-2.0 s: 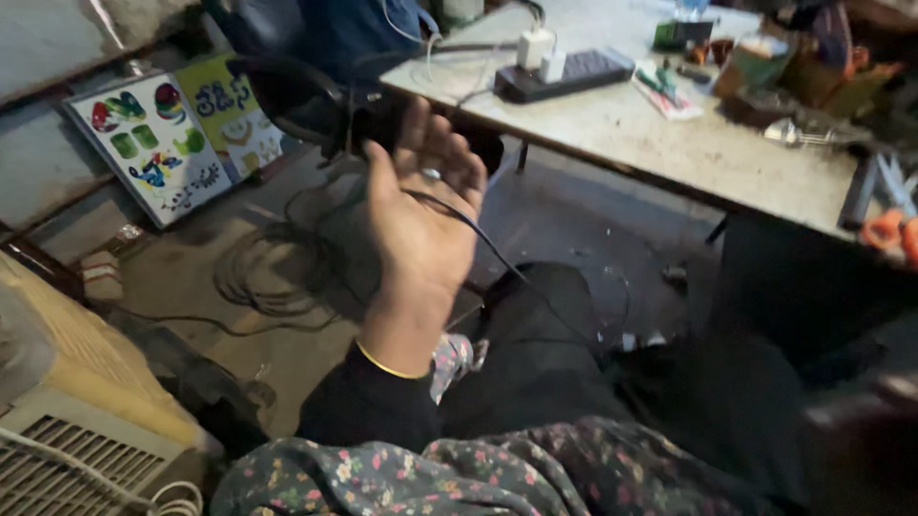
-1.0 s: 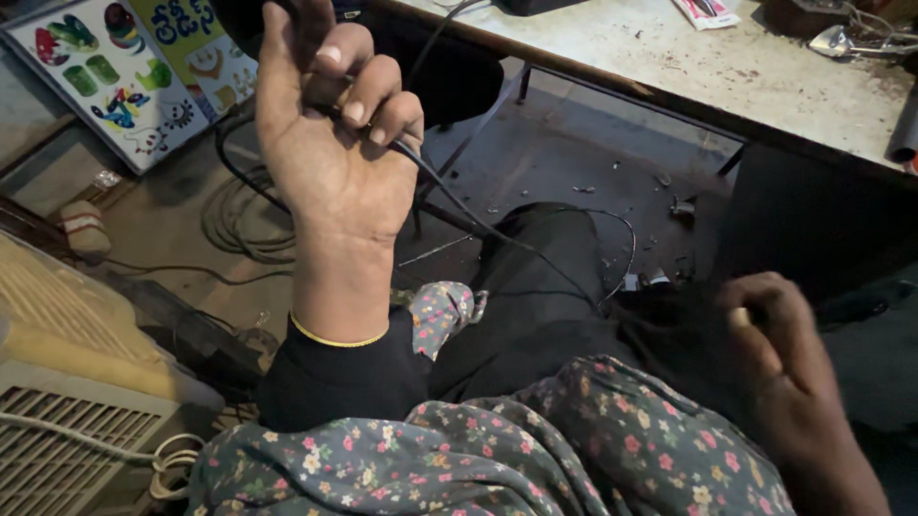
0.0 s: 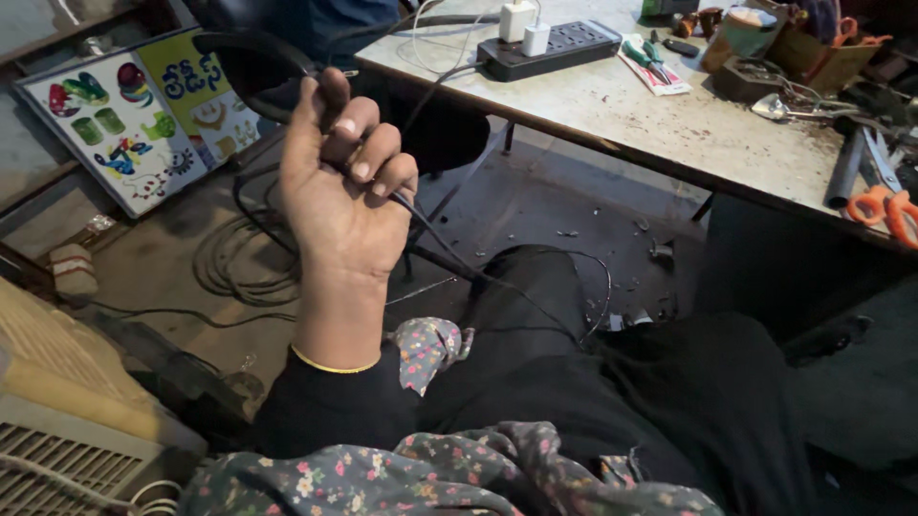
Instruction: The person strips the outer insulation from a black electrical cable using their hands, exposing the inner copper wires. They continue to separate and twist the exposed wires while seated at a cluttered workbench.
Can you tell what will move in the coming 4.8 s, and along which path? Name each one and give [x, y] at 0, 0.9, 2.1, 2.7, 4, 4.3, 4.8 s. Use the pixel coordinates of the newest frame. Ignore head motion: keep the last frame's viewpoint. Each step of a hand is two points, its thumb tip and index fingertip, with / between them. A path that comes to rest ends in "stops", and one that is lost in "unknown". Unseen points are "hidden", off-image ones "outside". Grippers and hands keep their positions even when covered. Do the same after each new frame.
black electrical cable with copper core: [459, 258] [513, 370] [555, 315] [482, 286] [522, 385] [519, 352] [497, 325]
left hand: [300, 91]/[332, 87] [594, 314]/[660, 243] [499, 232]/[633, 169] [561, 242]/[611, 137] [618, 335]/[709, 270] [619, 344]/[697, 259] [619, 332]/[663, 226]
right hand: [702, 375]/[699, 349] [606, 404]/[693, 209] [633, 349]/[641, 336] [585, 405]/[601, 345] [659, 423]/[769, 293] [598, 435]/[689, 325] [662, 399]/[654, 351]

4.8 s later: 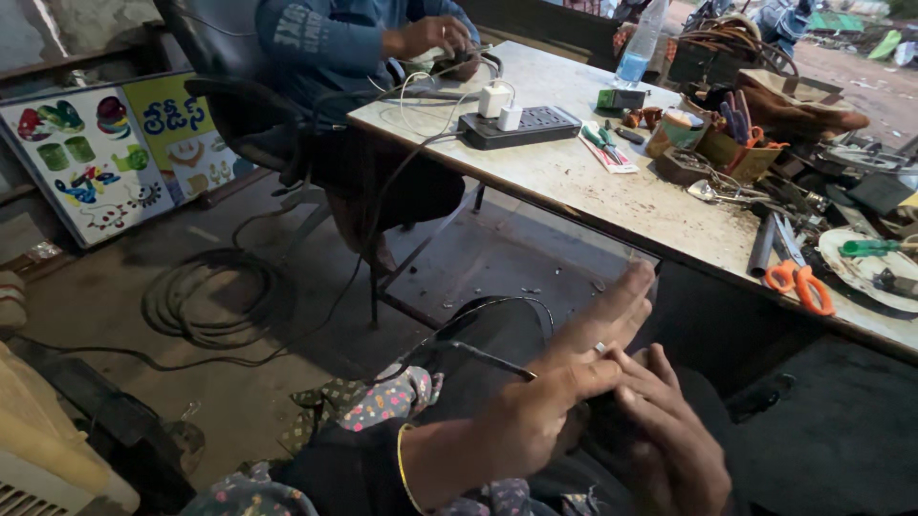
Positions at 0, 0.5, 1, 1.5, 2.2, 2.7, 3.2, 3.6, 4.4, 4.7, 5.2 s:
black electrical cable with copper core: [495, 361] [522, 388] [526, 394] [541, 353] [534, 331] [626, 354] [684, 363] [675, 372] [648, 396] [642, 395] [636, 405]
left hand: [604, 367]/[637, 281] [618, 373]/[657, 296] [604, 369]/[667, 306] [459, 241]/[538, 193] [623, 356]/[625, 311] outside/[694, 504] [638, 378]/[632, 364] [620, 357]/[623, 381] [643, 401]/[639, 383] [638, 389]/[628, 373] [630, 387]/[612, 389]
right hand: [636, 434]/[628, 391] [640, 459]/[651, 423] [628, 437]/[661, 362] [640, 447]/[663, 443] [624, 428]/[593, 397] [752, 396]/[745, 393] [805, 398]/[790, 397] [771, 390]/[747, 390] [686, 417]/[678, 384] [660, 437]/[651, 406] [648, 436]/[661, 414]

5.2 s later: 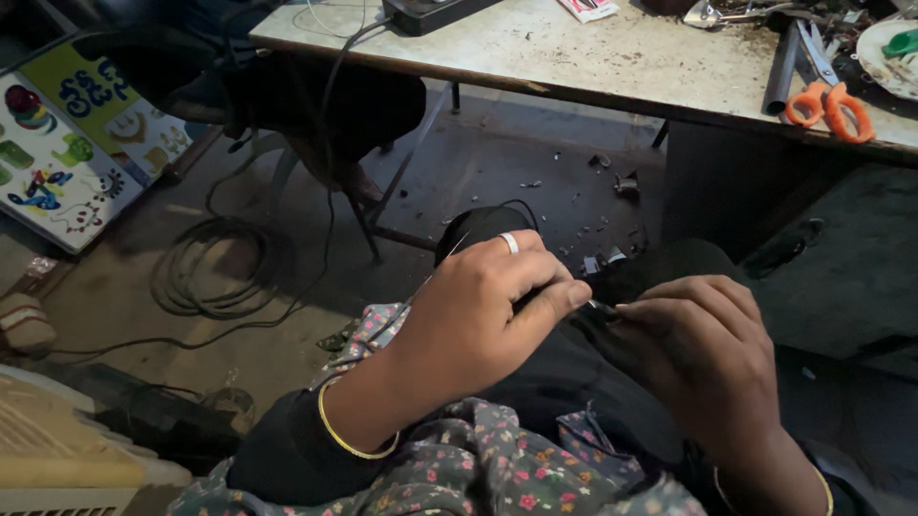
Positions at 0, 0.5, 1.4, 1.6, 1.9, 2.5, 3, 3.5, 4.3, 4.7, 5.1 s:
black electrical cable with copper core: [600, 307] [612, 308] [598, 301] [609, 310] [623, 311] [631, 311] [640, 278] [646, 282] [654, 268] [662, 277] [670, 272]
left hand: [581, 293]/[564, 297] [583, 287]/[575, 334] [573, 275]/[577, 302] [577, 281]/[592, 310] [583, 280]/[598, 326] [586, 319]/[585, 314] [596, 323]/[593, 261] [583, 300]/[580, 297] [574, 302]/[566, 285] [595, 295]/[596, 314] [584, 293]/[570, 265]
right hand: [622, 333]/[632, 308] [655, 326]/[665, 298] [634, 319]/[642, 307] [645, 334]/[646, 327] [663, 322]/[680, 317] [656, 328]/[664, 330] [677, 290]/[685, 291] [706, 283]/[707, 290] [738, 267]/[749, 274] [759, 274]/[777, 284] [779, 271]/[783, 278]

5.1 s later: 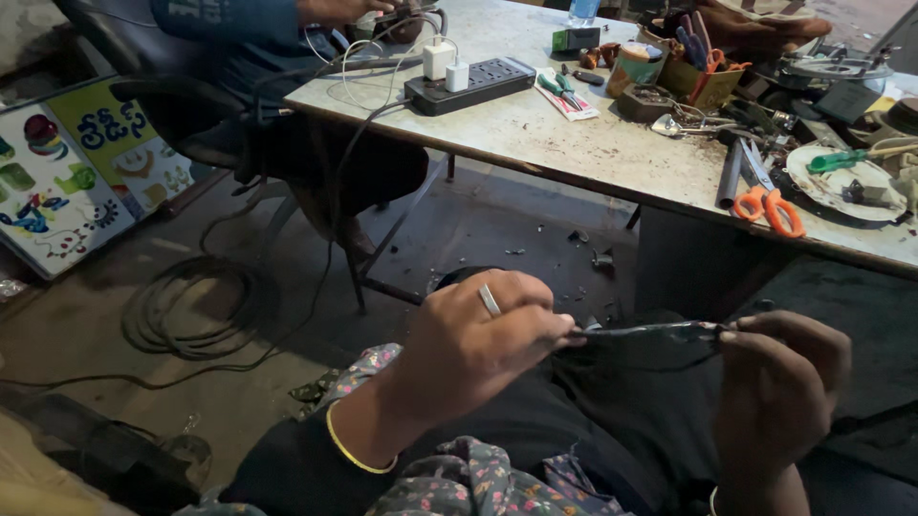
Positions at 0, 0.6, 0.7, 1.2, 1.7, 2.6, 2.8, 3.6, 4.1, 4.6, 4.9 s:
black electrical cable with copper core: [643, 331] [652, 351] [651, 338] [653, 320] [649, 330] [650, 313] [654, 319] [600, 301] [583, 340] [579, 351] [565, 358]
left hand: [572, 343]/[562, 319] [576, 334]/[544, 382] [584, 342]/[547, 372] [572, 334]/[563, 318] [558, 324]/[540, 370] [576, 332]/[561, 312] [582, 334]/[567, 323] [546, 303]/[520, 240] [566, 359]/[562, 346] [552, 353]/[543, 341] [546, 343]/[534, 339]
right hand: [732, 337]/[736, 343] [755, 347]/[759, 357] [750, 339]/[756, 350] [740, 325]/[749, 330] [731, 329]/[741, 335] [735, 316]/[748, 320] [741, 316]/[752, 323] [654, 342]/[654, 335] [586, 365]/[614, 326] [611, 359]/[604, 338] [595, 363]/[595, 348]

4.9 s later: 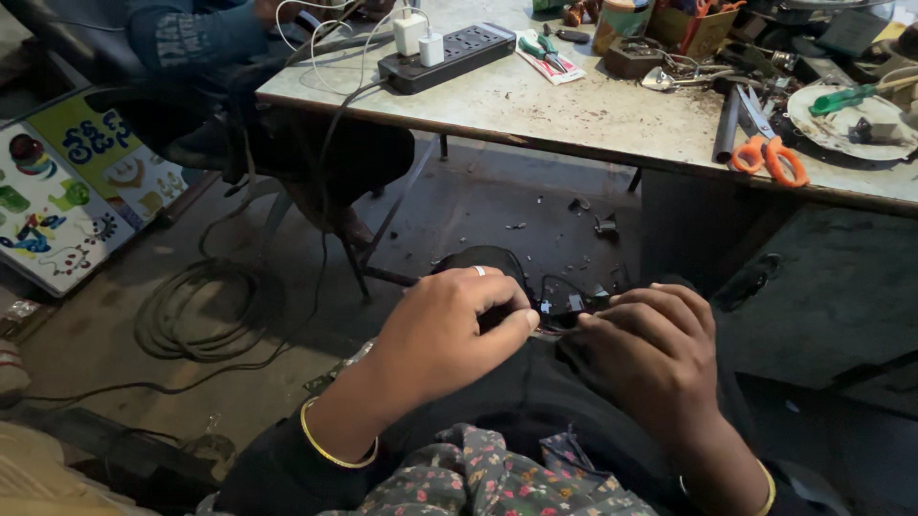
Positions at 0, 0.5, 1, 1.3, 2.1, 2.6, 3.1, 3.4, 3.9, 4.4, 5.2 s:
black electrical cable with copper core: [554, 333] [538, 319] [541, 323] [548, 323] [552, 313] [534, 303] [550, 320] [549, 312] [526, 303] [541, 315] [525, 299]
left hand: [530, 320]/[520, 316] [518, 308]/[505, 303] [517, 304]/[504, 300] [516, 305]/[502, 304] [520, 337]/[515, 314] [488, 313]/[487, 291] [484, 325]/[484, 319] [487, 312]/[484, 307] [473, 294]/[468, 288] [477, 293]/[463, 297] [466, 273]/[456, 276]
right hand: [587, 335]/[586, 321] [586, 348]/[580, 288] [570, 331]/[583, 317] [581, 324]/[602, 325] [587, 351]/[605, 273] [612, 354]/[584, 328] [613, 308]/[628, 313] [609, 316]/[638, 306] [591, 342]/[581, 325] [609, 312]/[632, 314] [595, 351]/[584, 339]

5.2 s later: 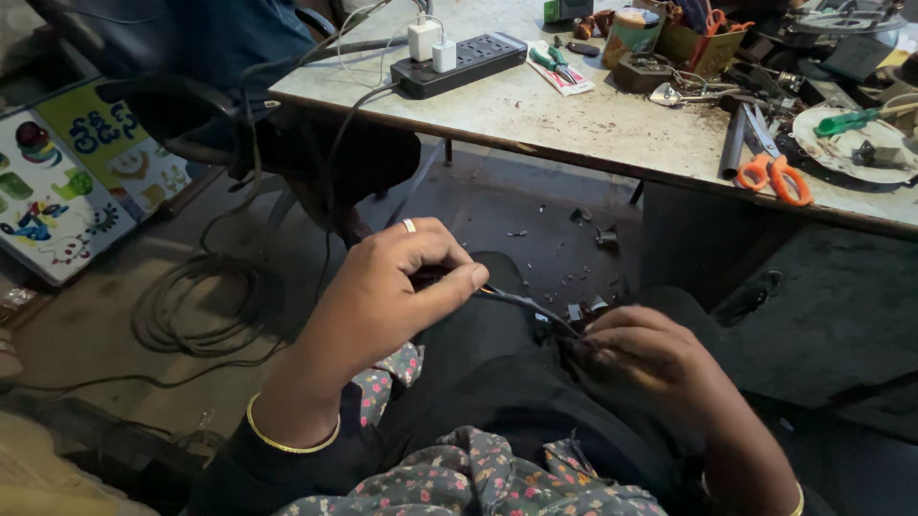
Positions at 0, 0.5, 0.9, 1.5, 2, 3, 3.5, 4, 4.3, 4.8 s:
black electrical cable with copper core: [534, 305] [572, 321] [603, 306] [573, 298] [566, 297] [531, 271] [555, 287] [602, 277] [599, 264] [593, 254]
left hand: [479, 277]/[468, 280] [515, 340]/[512, 341] [561, 331]/[568, 338] [563, 326]/[564, 321] [553, 303]/[554, 300] [472, 250]/[464, 246] [508, 279]/[532, 278] [563, 337]/[561, 315] [534, 297]/[542, 306] [504, 246]/[512, 278]
right hand: [600, 360]/[589, 348] [650, 297]/[662, 296] [615, 321]/[688, 235] [593, 333]/[588, 337] [584, 336]/[599, 317] [674, 302]/[651, 299] [692, 296]/[664, 240] [689, 301]/[732, 229] [700, 288]/[730, 237] [707, 295]/[729, 291]

